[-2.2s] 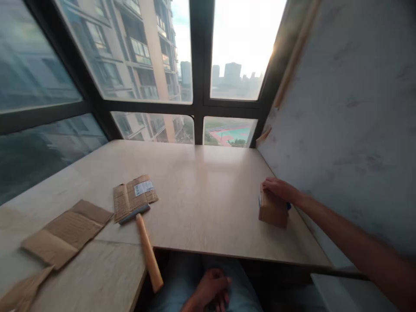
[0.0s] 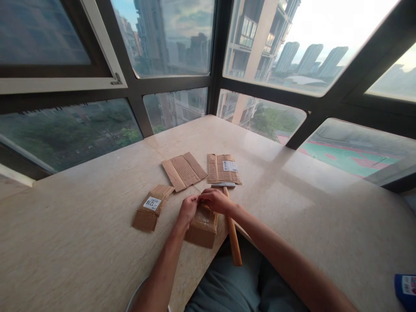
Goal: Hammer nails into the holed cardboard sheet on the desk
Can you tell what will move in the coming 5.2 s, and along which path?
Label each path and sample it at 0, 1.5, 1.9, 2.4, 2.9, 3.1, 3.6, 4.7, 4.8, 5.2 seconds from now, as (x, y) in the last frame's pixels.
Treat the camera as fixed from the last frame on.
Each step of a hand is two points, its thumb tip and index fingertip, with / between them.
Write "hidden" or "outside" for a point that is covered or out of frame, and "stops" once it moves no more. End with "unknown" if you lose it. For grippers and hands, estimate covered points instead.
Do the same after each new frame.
small folded cardboard strip: (203, 225) (208, 222) (209, 220) (211, 217) (211, 215) (209, 215) (195, 215) (171, 213) stops
left hand: (200, 201)/(203, 202) (198, 198)/(202, 195) (198, 197)/(200, 194) (200, 195)/(200, 192) (199, 195)/(198, 191) (199, 194)/(199, 191) (190, 194)/(191, 191) (205, 204)/(202, 192) stops
right hand: (203, 200)/(197, 204) (207, 195)/(201, 195) (206, 193)/(203, 192) (209, 192)/(206, 193) (213, 190)/(208, 192) (211, 190)/(206, 188) (209, 193)/(202, 194) (225, 175)/(233, 171) (224, 176)/(234, 170) (230, 172)/(236, 170)

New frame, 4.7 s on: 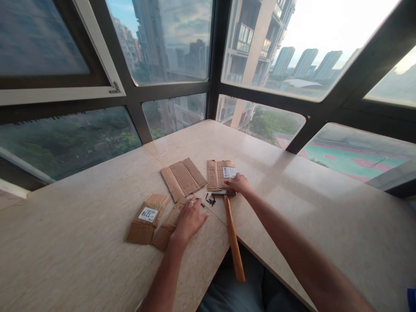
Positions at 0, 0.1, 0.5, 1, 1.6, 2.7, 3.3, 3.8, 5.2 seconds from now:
holed cardboard sheet with pale label: (222, 174) (222, 175) (225, 172) (220, 167) (229, 199) (228, 210) (231, 208) (236, 207) (218, 210)
left hand: (206, 214)/(202, 201) (205, 214)/(202, 202) (204, 212)/(202, 202) (202, 193)/(202, 182) (212, 196)/(210, 195) (213, 198)/(212, 198) (212, 202)/(212, 198) (224, 203)/(222, 200) (220, 217)/(226, 207)
right hand: (225, 181)/(234, 177) (225, 183)/(235, 176) (231, 179)/(236, 177) (235, 190)/(225, 180) (222, 222)/(220, 206) (249, 220)/(251, 204) (253, 220)/(251, 211) (256, 208)/(245, 206) (230, 236)/(225, 218)

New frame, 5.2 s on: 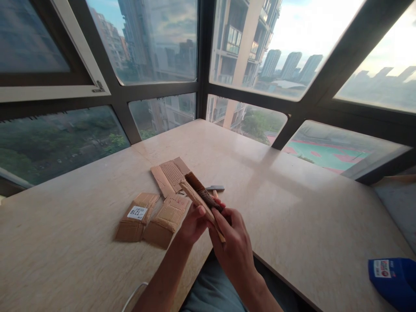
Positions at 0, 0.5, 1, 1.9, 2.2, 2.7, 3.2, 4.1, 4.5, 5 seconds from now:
small folded cardboard strip: (167, 220) (167, 220) (167, 220) (167, 220) (167, 220) (170, 218) (169, 216) (175, 206) (169, 208) (168, 217)
holed cardboard sheet with pale label: (202, 201) (194, 217) (219, 225) (213, 187) (213, 185) (219, 172) stops
left hand: (204, 207)/(211, 199) (193, 198)/(207, 202) (223, 215)/(231, 219) (205, 193)/(203, 186) (201, 195)/(200, 187) (177, 224)/(165, 196) (172, 226)/(168, 194) (178, 208)/(169, 191) (171, 215)/(167, 193) (161, 220)/(159, 206)
right hand: (214, 224)/(209, 208) (210, 224)/(213, 201) (227, 188)/(225, 189) (227, 179)/(219, 184) (225, 186)/(222, 182) (229, 171)/(229, 172) (200, 180)/(197, 172) (186, 188)/(190, 185) (181, 177)/(185, 175) (181, 181)/(186, 172)

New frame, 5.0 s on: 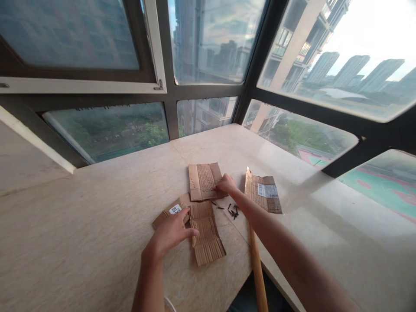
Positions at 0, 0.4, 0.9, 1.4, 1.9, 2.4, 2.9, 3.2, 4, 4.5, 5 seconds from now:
small folded cardboard strip: (206, 231) (206, 233) (211, 241) (218, 217) (219, 210) (227, 220) (235, 225) (242, 229) outside outside outside
large holed cardboard sheet: (206, 181) (214, 168) (231, 176) (235, 176) (205, 182) stops
left hand: (197, 230)/(193, 211) (196, 218)/(191, 205) (201, 217)/(203, 203) (201, 209)/(195, 194) (198, 209)/(192, 193) (216, 210)/(218, 195) (216, 200)/(225, 197) (236, 215)/(235, 204) outside outside outside
right hand: (214, 188)/(219, 180) (223, 170)/(224, 170) (252, 185)/(250, 183) (256, 184)/(256, 183) (254, 179)/(244, 174) (224, 236)/(225, 199) (229, 235)/(236, 196) (233, 240)/(237, 200) outside outside outside

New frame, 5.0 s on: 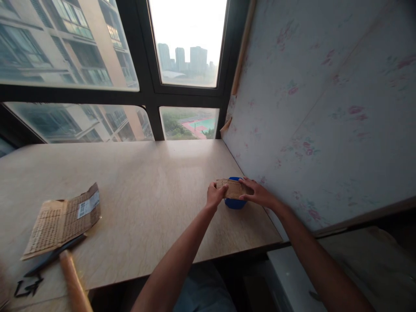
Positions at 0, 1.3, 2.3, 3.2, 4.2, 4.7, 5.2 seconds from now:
small folded cardboard strip: (233, 189) (226, 196) (216, 193) (218, 192) (123, 225) outside hidden
blue plastic container: (235, 198) (235, 198) (235, 198) (235, 198) (235, 198) (196, 202) (140, 208)
left hand: (227, 185)/(222, 183) (215, 195)/(207, 186) (208, 190)/(213, 183) (212, 191)/(207, 175) (82, 250)/(83, 243) unknown
right hand: (240, 196)/(238, 179) (239, 194)/(240, 188) (226, 195)/(215, 192) (226, 195)/(215, 191) (223, 197)/(226, 185) unknown

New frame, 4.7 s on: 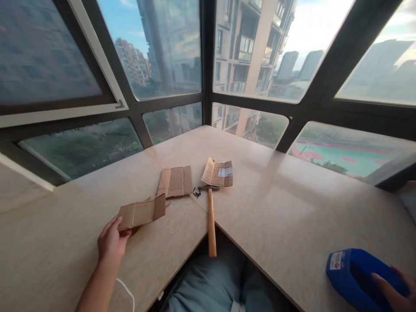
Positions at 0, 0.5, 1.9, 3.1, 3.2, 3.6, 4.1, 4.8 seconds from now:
large holed cardboard sheet: (175, 182) (177, 182) (213, 205) (255, 240) (258, 227) (257, 222) stops
blue plastic container: (321, 239) (277, 199) stops
left hand: (125, 217)/(121, 217) (159, 188)/(155, 182) (196, 213)/(199, 221) (256, 212)/(247, 198) (261, 205)/(252, 191) (259, 198)/(255, 188) stops

